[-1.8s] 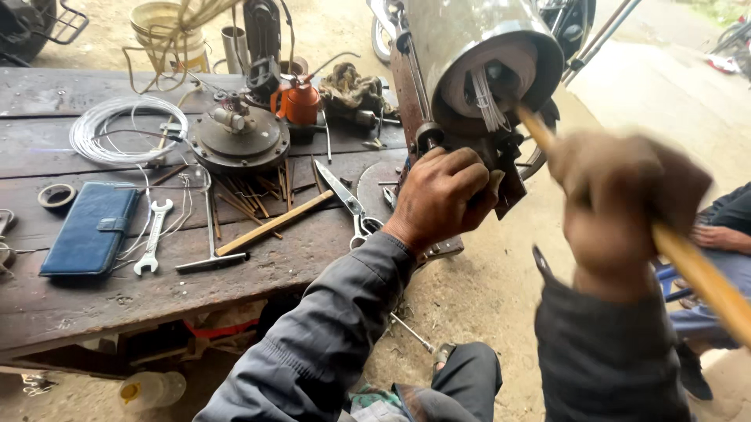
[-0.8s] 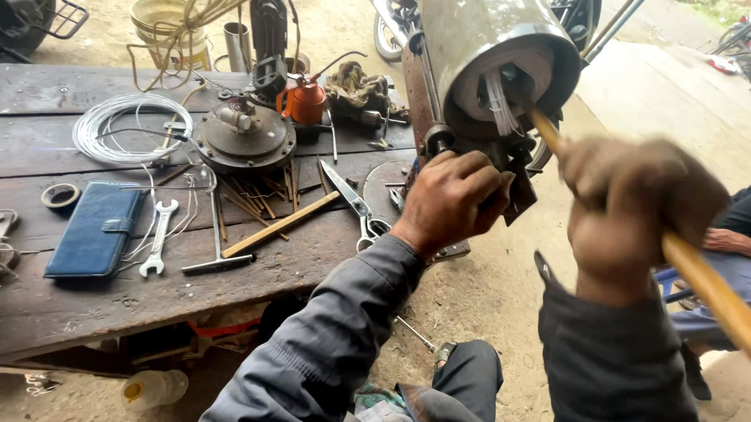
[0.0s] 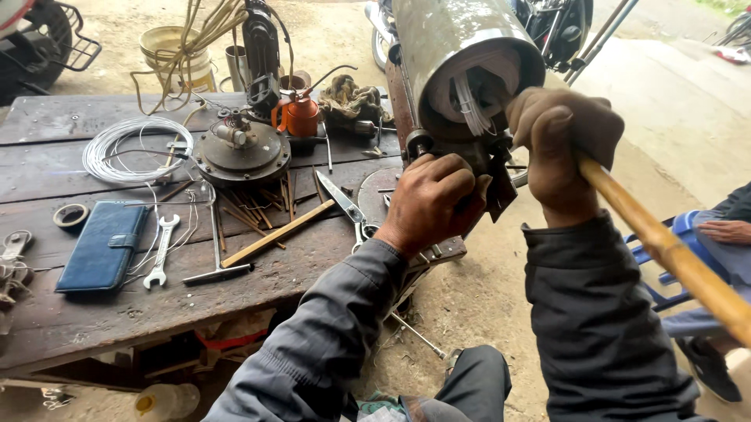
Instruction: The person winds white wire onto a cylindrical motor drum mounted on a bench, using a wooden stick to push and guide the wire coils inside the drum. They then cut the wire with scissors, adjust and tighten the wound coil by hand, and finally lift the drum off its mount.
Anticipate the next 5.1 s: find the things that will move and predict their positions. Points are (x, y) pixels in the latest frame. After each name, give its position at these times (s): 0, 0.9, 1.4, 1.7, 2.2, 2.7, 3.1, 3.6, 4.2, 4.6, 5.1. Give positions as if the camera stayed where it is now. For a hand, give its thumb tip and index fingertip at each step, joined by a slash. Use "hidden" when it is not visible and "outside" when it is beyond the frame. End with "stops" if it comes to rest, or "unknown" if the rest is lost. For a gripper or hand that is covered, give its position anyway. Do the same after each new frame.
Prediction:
wooden stick: (604, 185) (609, 218) (603, 203) (637, 208) (641, 229) (605, 168) (657, 186) (614, 340) (383, 215) stops
cylindrical motor drum with wire windings: (467, 59) (473, 45) (475, 51) (471, 55) (467, 51) (469, 44) (468, 40) (490, 79) (490, 79) (492, 74) (466, 70)
left hand: (486, 182)/(461, 196) (442, 167)/(452, 143) (471, 193)/(465, 145) (477, 204)/(461, 161) (484, 205)/(459, 180) (494, 195)/(484, 172) (495, 189)/(478, 168) (267, 296)/(265, 296) (290, 277)/(284, 278) (428, 153)/(445, 112) (426, 97)/(424, 91)
right hand: (560, 118)/(528, 150) (620, 326)/(697, 335) (642, 311)/(667, 315) (746, 221)/(641, 184) (665, 172)/(578, 174) (580, 95)/(544, 130) (628, 118)/(582, 151) (571, 303)/(573, 302) (351, 306)/(346, 283) (458, 153)/(477, 114) (436, 131)/(439, 119)

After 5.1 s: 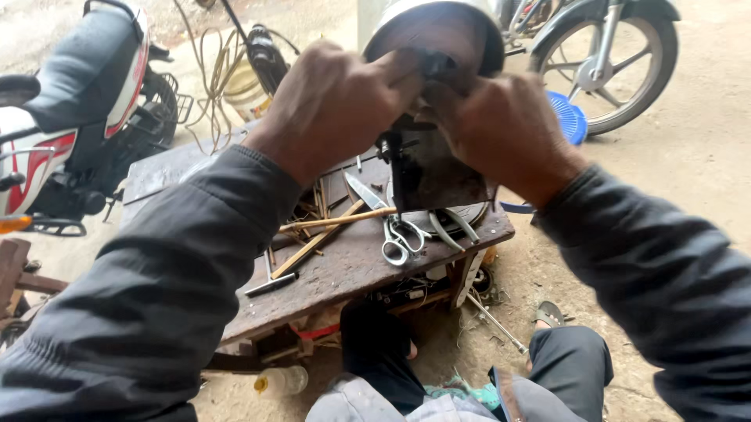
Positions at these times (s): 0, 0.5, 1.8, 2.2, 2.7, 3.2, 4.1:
cylindrical motor drum with wire windings: (432, 45) (432, 42) (417, 33) (417, 36) (427, 39) (431, 45) (428, 46)
left hand: (403, 85)/(401, 78) (408, 48)/outside (384, 100)/(387, 91) (381, 102)/(372, 103) (391, 102)/(405, 52) (405, 95)/(413, 78) (415, 108)/(414, 101)
right hand: (430, 114)/(434, 98) (439, 71)/outside (437, 102)/(425, 83) (443, 97)/(451, 105) (436, 100)/(426, 81) (439, 109)/(433, 79) (448, 105)/(439, 81)

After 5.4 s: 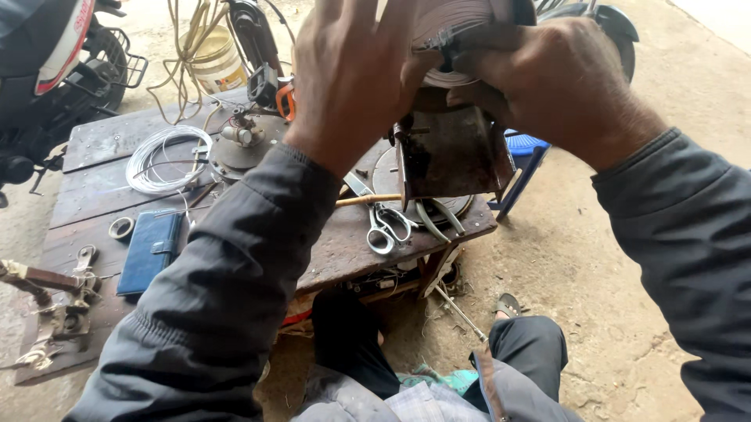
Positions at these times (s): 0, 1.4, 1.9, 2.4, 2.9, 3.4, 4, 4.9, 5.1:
cylindrical motor drum with wire windings: (452, 29) (456, 32) (450, 24) (459, 37) (457, 34) (456, 38) (443, 49) (428, 29) (436, 35)
left hand: (430, 52)/outside (424, 81)/(427, 77) (447, 95)/(424, 87) (430, 94)/(430, 95) (427, 87)/(429, 84) (429, 77)/(355, 20) (425, 81)/(407, 54) (401, 52)/(369, 27) (407, 174)/(359, 112)
right hand: (459, 101)/(474, 70) (480, 71)/(471, 62) (487, 84)/(486, 68) (485, 68)/(489, 71) (484, 77)/(482, 73) (496, 57)/(532, 22) (466, 69)/(500, 29) (439, 90)/(444, 85) (475, 164)/(507, 130)

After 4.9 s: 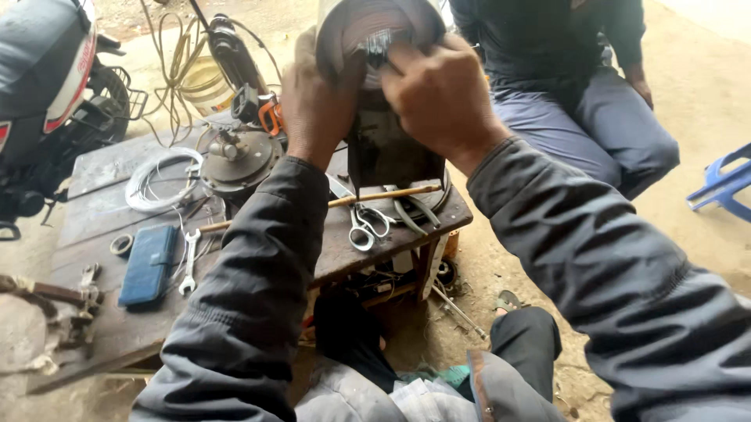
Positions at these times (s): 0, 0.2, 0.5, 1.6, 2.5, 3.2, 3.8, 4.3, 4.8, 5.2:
cylindrical motor drum with wire windings: (379, 38) (383, 41) (360, 35) (388, 56) (393, 37) (406, 42) (411, 36) (407, 32) (413, 50) (421, 42)
left hand: (363, 61)/(333, 41) (378, 171)/(331, 118) (298, 150)/(250, 93) (374, 115)/(365, 80) (380, 110)/(387, 82) (379, 107)/(392, 95) (388, 101)/(390, 101) (387, 110)/(399, 98) (404, 96)/(393, 95) (400, 98)/(403, 81)
right hand: (398, 91)/(401, 86) (433, 153)/(458, 121) (585, 177)/(600, 175) (407, 119)/(411, 75) (417, 121)/(429, 106) (423, 127)/(413, 104) (436, 109)/(430, 83) (440, 105)/(432, 93) (433, 121)/(449, 105) (434, 120)/(435, 108)

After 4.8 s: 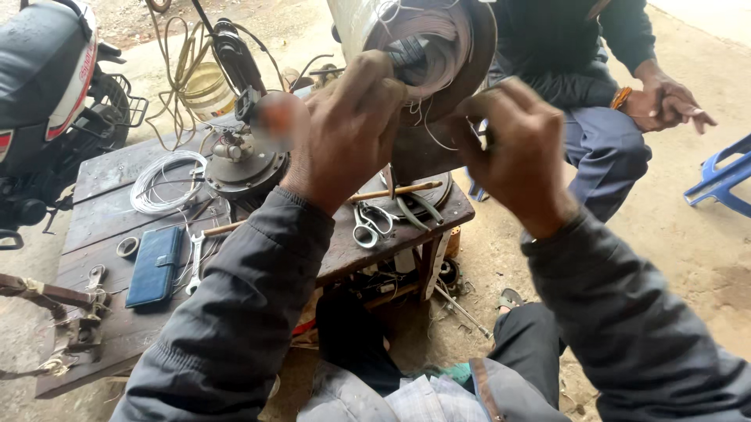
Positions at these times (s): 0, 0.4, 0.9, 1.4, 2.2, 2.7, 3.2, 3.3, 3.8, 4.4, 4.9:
cylindrical motor drum with wire windings: (417, 47) (423, 39) (432, 41) (433, 45) (435, 48) (434, 42) (433, 47) (432, 47) (429, 51) (423, 64) (425, 68)
left hand: (408, 93)/(397, 91) (403, 95)/(406, 79) (403, 100)/(404, 90) (409, 100)/(409, 88) (406, 102)/(403, 98) (412, 104)/(408, 93) (408, 114)/(411, 93) (410, 111)/(410, 96) (424, 121)/(417, 87) (378, 100)/(291, 21) (404, 94)/(341, 49)
right hand: (436, 117)/(451, 101) (437, 116)/(438, 104) (427, 111)/(438, 106) (432, 114)/(435, 114) (436, 127)/(432, 126) (445, 110)/(451, 104) (435, 125)/(452, 129) (442, 111)/(464, 112) (478, 174)/(477, 168) (468, 138)/(497, 96) (431, 97)/(453, 69)

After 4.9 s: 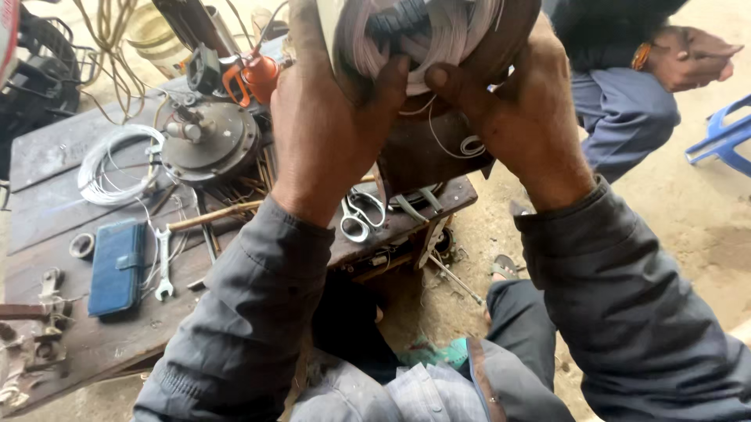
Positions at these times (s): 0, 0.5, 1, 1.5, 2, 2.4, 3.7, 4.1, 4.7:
cylindrical motor drum with wire windings: (425, 35) (443, 58) (435, 41) outside outside outside hidden (410, 23) (411, 22)
cutting pliers: (413, 202) (413, 202) (439, 198) (580, 79) (519, 39) (523, 41) (366, 208) (532, 219) (457, 57)
left hand: (398, 67)/(311, 3) (278, 127)/(247, 90) (390, 116)/(321, 24) (437, 9)/(439, 5) unknown
right hand: (432, 73)/(461, 33) (438, 175)/(457, 176) (447, 208)/(456, 203) (582, 138)/(616, 118) (538, 66)/(566, 67) (557, 60)/(574, 60) (370, 225)/(384, 233) (504, 251)/(490, 222) (493, 88)/(518, 60)

